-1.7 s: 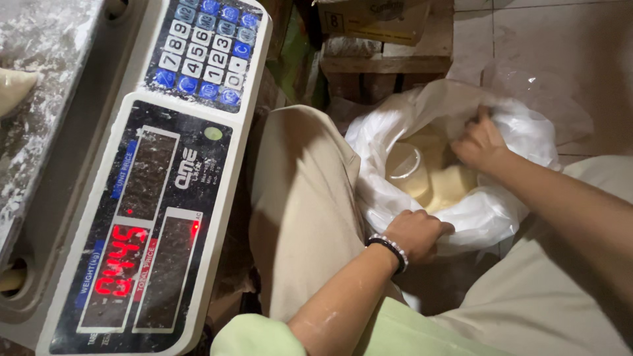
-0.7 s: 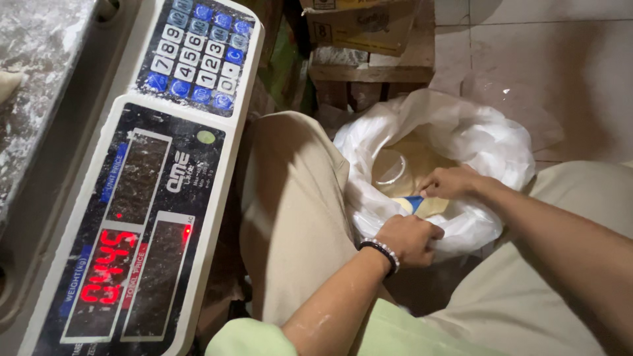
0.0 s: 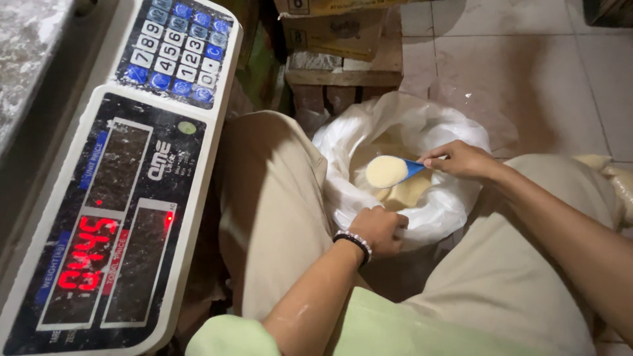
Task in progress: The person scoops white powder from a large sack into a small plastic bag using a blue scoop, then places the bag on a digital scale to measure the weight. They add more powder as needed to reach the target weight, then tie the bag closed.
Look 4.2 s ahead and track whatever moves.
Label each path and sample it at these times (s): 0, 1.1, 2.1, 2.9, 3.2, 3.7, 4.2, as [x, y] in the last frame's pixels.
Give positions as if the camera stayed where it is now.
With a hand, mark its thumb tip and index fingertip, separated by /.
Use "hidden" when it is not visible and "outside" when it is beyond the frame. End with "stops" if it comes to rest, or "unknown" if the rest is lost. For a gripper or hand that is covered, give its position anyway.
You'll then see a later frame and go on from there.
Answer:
blue plastic scoop: [398, 170] [407, 166] [419, 167] [415, 150] [411, 144] [406, 129] [396, 73]
left hand: [396, 243]/[401, 231] [373, 185]/[380, 177] [356, 184]/[363, 173] [341, 157]/[345, 137] [328, 149]/[336, 128] [300, 130]/[309, 98] [230, 87]/[248, 41]
right hand: [426, 165]/[423, 161] [443, 171]/[438, 168] [452, 170]/[449, 166] [466, 155]/[465, 160] [468, 147]/[465, 155] [476, 130]/[471, 142] [488, 63]/[491, 91]

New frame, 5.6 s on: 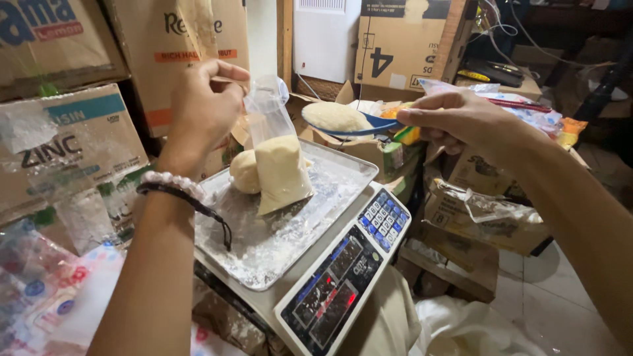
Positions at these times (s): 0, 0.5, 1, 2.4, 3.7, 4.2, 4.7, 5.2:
blue plastic scoop: [351, 123] [325, 83] [312, 68] [303, 77] [290, 69] [290, 61] [303, 49] [306, 63]
left hand: [237, 85]/[247, 78] [247, 65]/[254, 79] [261, 86]/[262, 88] [259, 73]/[252, 67] [255, 76]/[250, 70] [254, 76]/[250, 73] [231, 60]/[223, 74] [226, 93]/[216, 105]
right hand: [404, 115]/[414, 133] [372, 75]/[378, 90] [352, 58]/[361, 70] [329, 50]/[339, 51] [309, 47]/[320, 35] [314, 37]/[322, 18] [342, 42]/[360, 37] [347, 59]/[364, 56]

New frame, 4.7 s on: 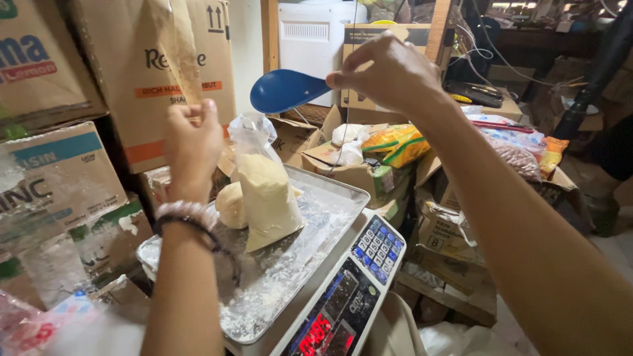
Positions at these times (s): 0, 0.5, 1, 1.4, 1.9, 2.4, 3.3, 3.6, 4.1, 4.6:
blue plastic scoop: [287, 91] [291, 105] [287, 116] [291, 118] [305, 127] [329, 146] [389, 186] [414, 199] [453, 233] [492, 275]
left hand: [212, 102]/[203, 116] [206, 138]/[195, 150] [215, 151]/[202, 160] [225, 153]/[211, 162] [238, 156]/[222, 161] [261, 172]/[248, 175] [328, 179]/[320, 190] [357, 185]/[349, 193] [418, 213]/[412, 225] [460, 250]/[456, 269]
right hand: [328, 84]/[346, 77] [334, 101]/[351, 95] [330, 111]/[347, 103] [335, 116]/[351, 111] [352, 125]/[363, 124] [378, 150]/[385, 151] [440, 197]/[442, 199] [464, 212]/[462, 214] [503, 248]/[500, 253] [540, 295]/[539, 302]

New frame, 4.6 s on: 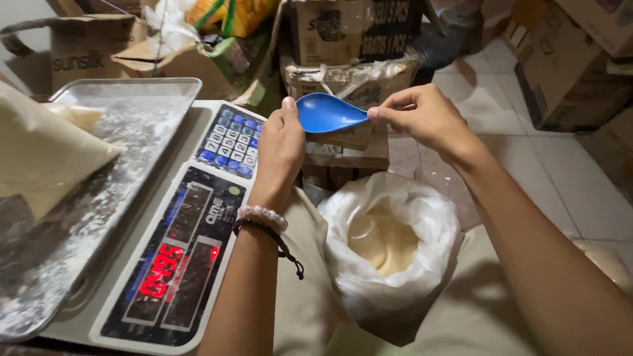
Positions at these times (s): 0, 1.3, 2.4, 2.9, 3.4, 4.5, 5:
blue plastic scoop: [328, 114] [396, 231] [384, 262] [377, 246] [385, 227] [397, 206] [395, 204]
left hand: [286, 99]/[299, 123] [378, 211]/[373, 221] [396, 275]/[380, 274] [399, 272]/[384, 274] [399, 275]/[386, 272] [364, 213]/[356, 206] [361, 208]/[355, 201]
right hand: [372, 115]/[376, 122] [409, 227]/[414, 223] [396, 251]/[396, 254] [393, 233]/[393, 234] [407, 213]/[408, 211] [429, 203]/[429, 204] [432, 200]/[431, 202]

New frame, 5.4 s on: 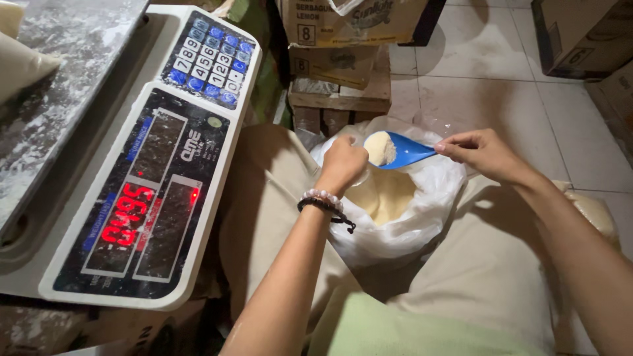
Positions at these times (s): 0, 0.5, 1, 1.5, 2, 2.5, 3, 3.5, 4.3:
blue plastic scoop: [399, 151] [395, 142] [382, 120] [359, 91] [307, 53] [227, 39] [142, 24] outside outside
left hand: [357, 151]/[351, 138] [342, 141]/[339, 123] [315, 122]/[321, 101] [269, 101]/[281, 71] [220, 80]/[235, 45] [142, 74]/[166, 39] [62, 73]/[88, 28] outside outside
right hand: [440, 150]/[437, 152] [440, 139]/[437, 144] [438, 114]/[430, 120] [423, 77]/[417, 88] [379, 30]/[376, 41] [296, 9]/[302, 19] outside/[230, 4] outside outside

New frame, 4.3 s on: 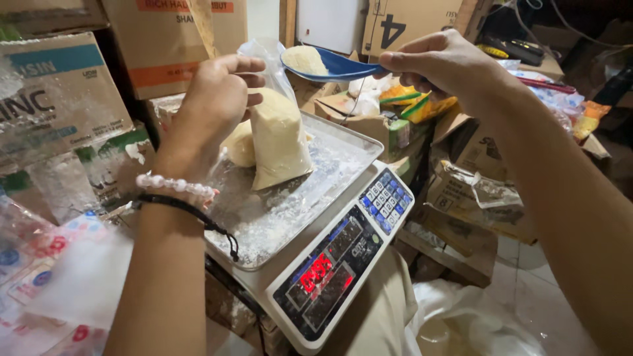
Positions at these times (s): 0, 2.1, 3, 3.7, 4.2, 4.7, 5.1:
blue plastic scoop: [326, 65] [301, 18] [313, 20] [315, 22] [314, 23] [315, 24] [320, 26]
left hand: [237, 90]/[264, 69] [234, 53]/[253, 40] [225, 54]/[244, 42] [227, 62]/[246, 48] [224, 65]/[244, 50] [226, 63]/[244, 51] [230, 68]/[243, 55]
right hand: [384, 61]/[391, 75] outside outside/[372, 1] outside/[378, 4] outside/[373, 4] [364, 1]/[373, 6] [372, 8]/[381, 18]

